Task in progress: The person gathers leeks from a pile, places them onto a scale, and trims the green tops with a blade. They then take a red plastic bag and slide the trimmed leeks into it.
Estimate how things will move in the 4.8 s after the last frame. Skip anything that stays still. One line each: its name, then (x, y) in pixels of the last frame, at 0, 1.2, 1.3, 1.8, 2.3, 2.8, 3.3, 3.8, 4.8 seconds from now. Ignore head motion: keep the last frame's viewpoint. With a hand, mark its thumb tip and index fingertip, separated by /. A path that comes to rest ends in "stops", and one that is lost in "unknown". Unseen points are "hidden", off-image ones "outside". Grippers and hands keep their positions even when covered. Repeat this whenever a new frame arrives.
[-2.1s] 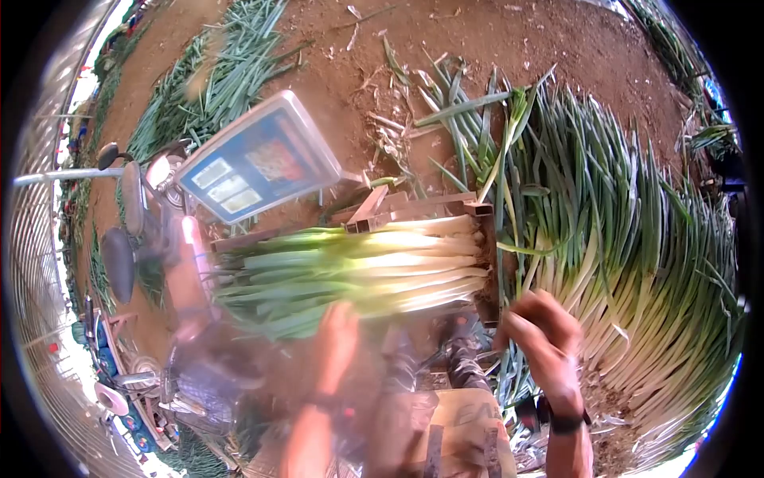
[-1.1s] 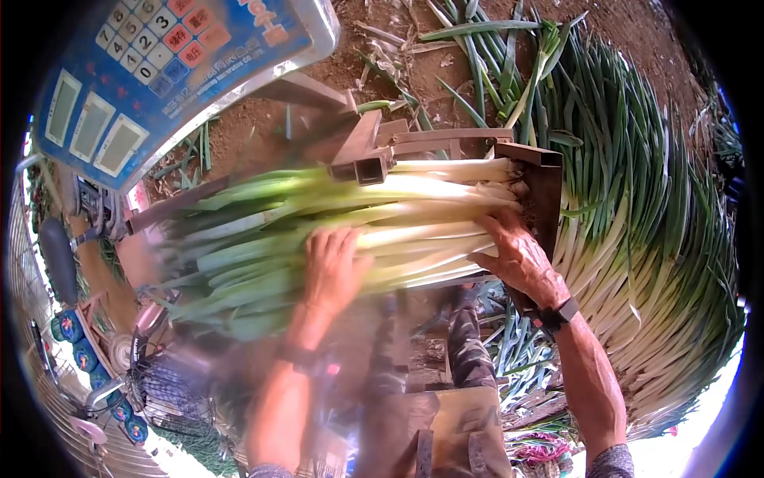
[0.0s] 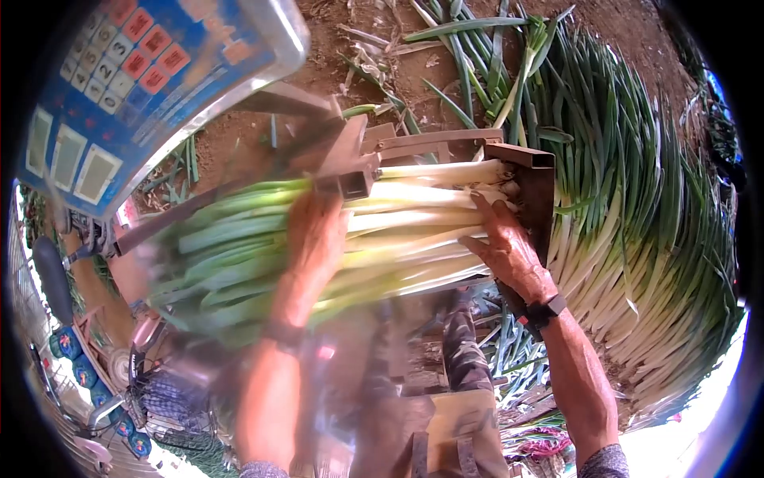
single long leek: hidden hidden hidden (606, 249) (604, 247) (616, 254) (624, 250) (603, 262) (678, 319)
left hand: (345, 216)/(341, 188) (339, 238)/(336, 209) (343, 269)/(339, 259) unknown
right hand: (469, 242)/(477, 194) (516, 244)/(518, 239) (564, 272)/(566, 276) (571, 310)/(566, 309) (571, 281)/(573, 280) (587, 291)/(582, 287) (590, 291)/(584, 290) (544, 343)/(539, 340) outside

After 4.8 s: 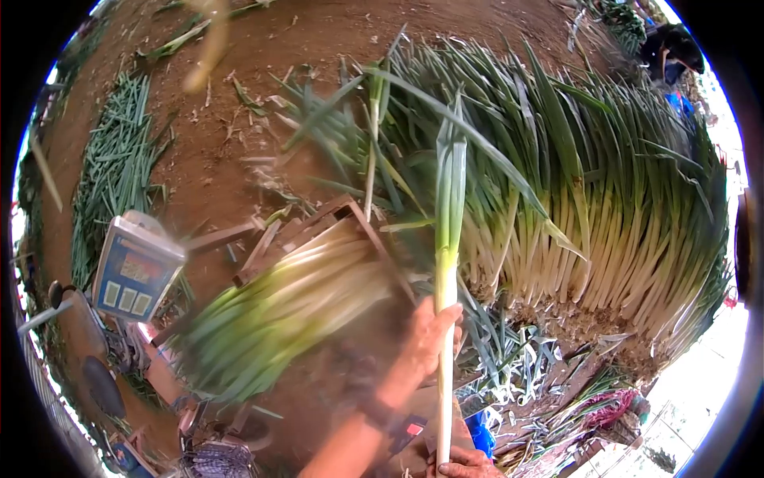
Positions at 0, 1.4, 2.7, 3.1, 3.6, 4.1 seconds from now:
single long leek: (446, 269) (230, 374) (256, 353) stops
left hand: (463, 305)/(458, 311) (241, 378)/(243, 368) (268, 354)/(264, 343) (262, 358)/(258, 345) (248, 349)/(253, 339) (268, 350)/(262, 352)
right hand: (439, 469)/(433, 455) (359, 324)/(351, 320) (359, 287)/(357, 283) (354, 287)/(349, 282) (354, 286)/(351, 282) (355, 283)/(353, 276)

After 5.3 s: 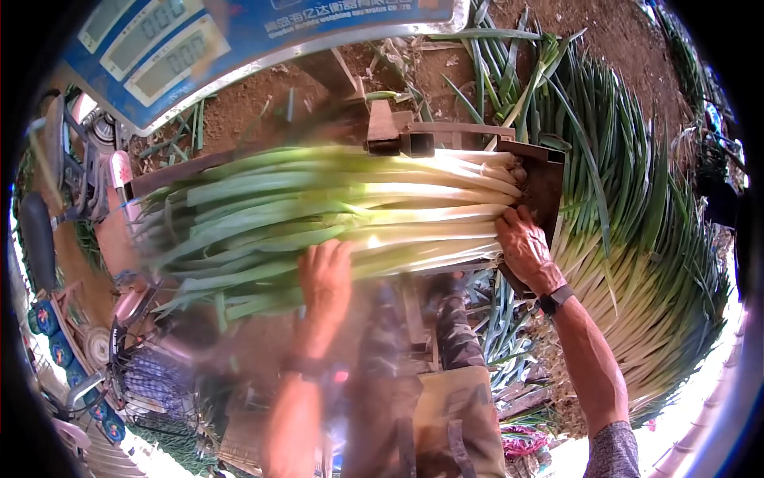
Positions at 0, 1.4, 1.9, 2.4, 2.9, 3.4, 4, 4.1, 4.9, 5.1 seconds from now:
single long leek: (340, 251) (331, 283) (332, 285) (324, 286) (326, 292) (319, 282) (334, 273) (338, 272) stops
outer leek leaf: hidden hidden hidden (301, 279) (332, 249) (469, 269) (515, 459) (518, 450) hidden hidden
left hand: (348, 262)/(349, 242) (342, 307)/(325, 296) (358, 297)/(347, 285) (330, 293)/(338, 275) (324, 288)/(329, 280) (305, 275)/(310, 266) (322, 265)/(326, 257) (324, 265)/(329, 257) (328, 270)/(334, 262) (328, 267)/(335, 261)
right hand: (507, 236)/(503, 228) (525, 324)/(531, 307) (491, 357)/(499, 334) (354, 290)/(362, 291) (395, 244)/(387, 251) (595, 323)/(591, 329) (549, 464)/(548, 466) (544, 465)/(544, 466) (451, 297)/(438, 300) (450, 296)/(442, 298)

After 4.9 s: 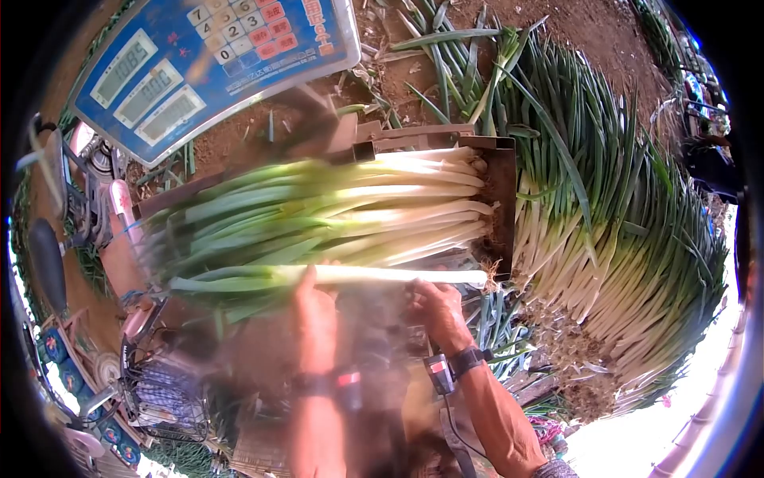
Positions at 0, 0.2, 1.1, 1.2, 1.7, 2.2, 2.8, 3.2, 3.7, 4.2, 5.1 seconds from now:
single long leek: (325, 275) (325, 273) (323, 267) (323, 265) (330, 251) (315, 255) (319, 251) stops
left hand: (308, 268)/(314, 262) (308, 265)/(316, 260) (302, 257)/(308, 253) (300, 256)/(309, 251) (334, 240)/(343, 237) (304, 274)/(291, 268) (311, 285)/(296, 275) (286, 278)/(283, 264) (311, 327)/(303, 312) (350, 425)/(347, 420) (306, 422)/(307, 418)
right hand: (419, 282)/(410, 287) (418, 282)/(414, 286) (537, 335)/(535, 335) (543, 345)/(540, 346) (483, 351)/(480, 347) (471, 248)/(472, 216) (468, 228)/(465, 208) (470, 227)/(460, 206) (473, 274)/(471, 254) (485, 380)/(491, 370) (465, 403)/(460, 387)

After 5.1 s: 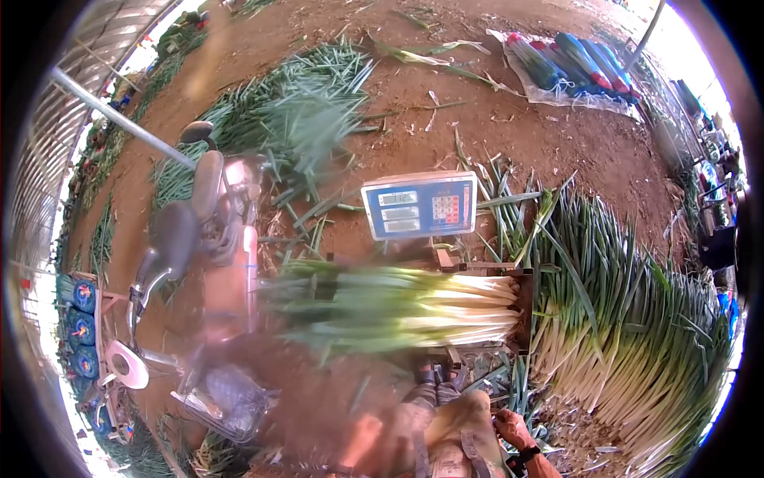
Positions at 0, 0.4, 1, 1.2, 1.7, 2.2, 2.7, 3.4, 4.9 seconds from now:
long thin knife: hidden hidden hidden hidden hidden outside outside outside (310, 365)
left hand: (379, 424)/(378, 424) (394, 435)/(393, 435) (370, 443)/(370, 442) (345, 449)/(346, 446) (294, 472)/(295, 469) outside outside outside (290, 390)/(294, 386)
right hand: (494, 423)/(491, 415) (507, 422)/(506, 419) (511, 417)/(511, 416) (492, 413)/(491, 400) (425, 418)/(427, 413) (385, 393)/(391, 385) (347, 407)/(349, 392) (285, 405)/(289, 396) (291, 372)/(294, 371)

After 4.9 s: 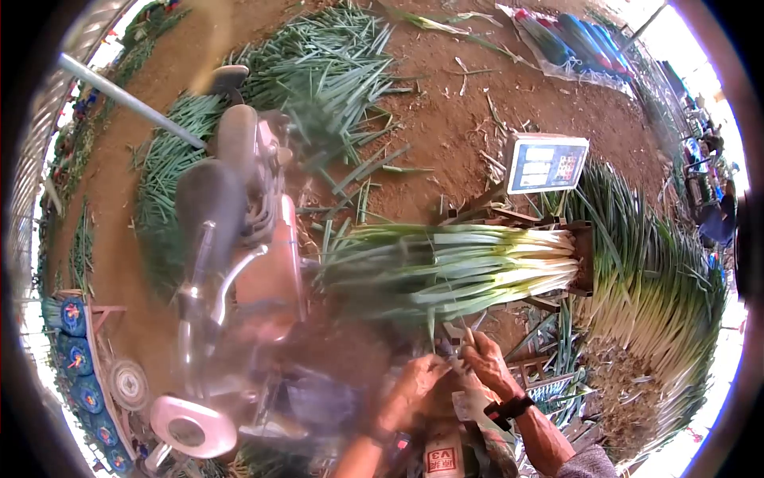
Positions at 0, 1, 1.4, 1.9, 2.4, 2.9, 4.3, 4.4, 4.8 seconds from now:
long thin knife: (468, 335) (457, 280) (453, 277) (451, 290) (447, 284) (447, 315) (446, 296) (446, 301) (435, 277)
left hand: (444, 373)/(445, 366) (376, 301)/(375, 297) (385, 251)/(382, 244) (418, 220)/(415, 214) (420, 225)/(418, 218) (418, 234)/(416, 236) (416, 276)/(419, 274) (415, 280)/(419, 278) (407, 291)/(412, 285)
right hand: (465, 347)/(461, 347) (461, 324)/(465, 319) (463, 323)/(469, 303) (464, 322)/(465, 296) (452, 295)/(458, 277) (454, 347)/(465, 325) (444, 298)/(446, 283) (446, 306)/(450, 285) (436, 298)/(440, 278)

